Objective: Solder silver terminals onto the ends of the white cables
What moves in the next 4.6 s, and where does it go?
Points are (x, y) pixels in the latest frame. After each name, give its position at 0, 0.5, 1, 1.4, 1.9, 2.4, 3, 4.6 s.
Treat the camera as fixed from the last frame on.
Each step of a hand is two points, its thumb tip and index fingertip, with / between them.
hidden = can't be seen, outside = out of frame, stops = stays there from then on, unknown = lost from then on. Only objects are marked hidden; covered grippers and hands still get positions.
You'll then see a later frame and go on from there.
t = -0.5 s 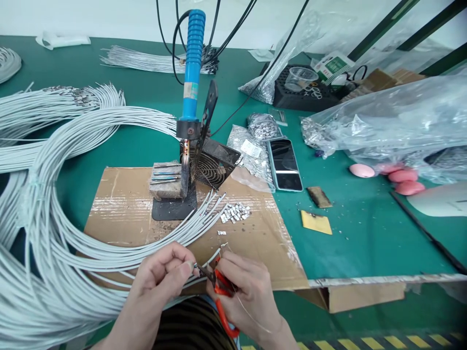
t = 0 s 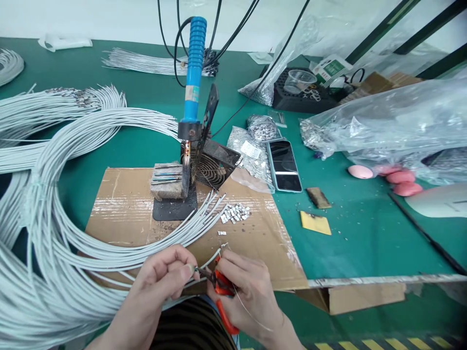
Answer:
red-handled scissors: (221, 290) (283, 269) (219, 290) (216, 291) (286, 266) (227, 285) (222, 289) (218, 292)
single white cable: (193, 269) (187, 260) (191, 257) (191, 256) (187, 250) (195, 261) (188, 268) (184, 271)
left hand: (197, 256)/(193, 277) (189, 250)/(187, 268) (192, 249)/(190, 262) (194, 251)/(193, 263) (186, 243)/(185, 257) (200, 252)/(196, 269) (192, 258)/(192, 280) (191, 259)/(177, 284)
right hand: (216, 272)/(229, 296) (255, 240)/(267, 277) (211, 274)/(231, 292) (208, 274)/(220, 296) (271, 243)/(281, 274) (220, 266)/(242, 284) (216, 273)/(235, 288) (215, 272)/(228, 295)

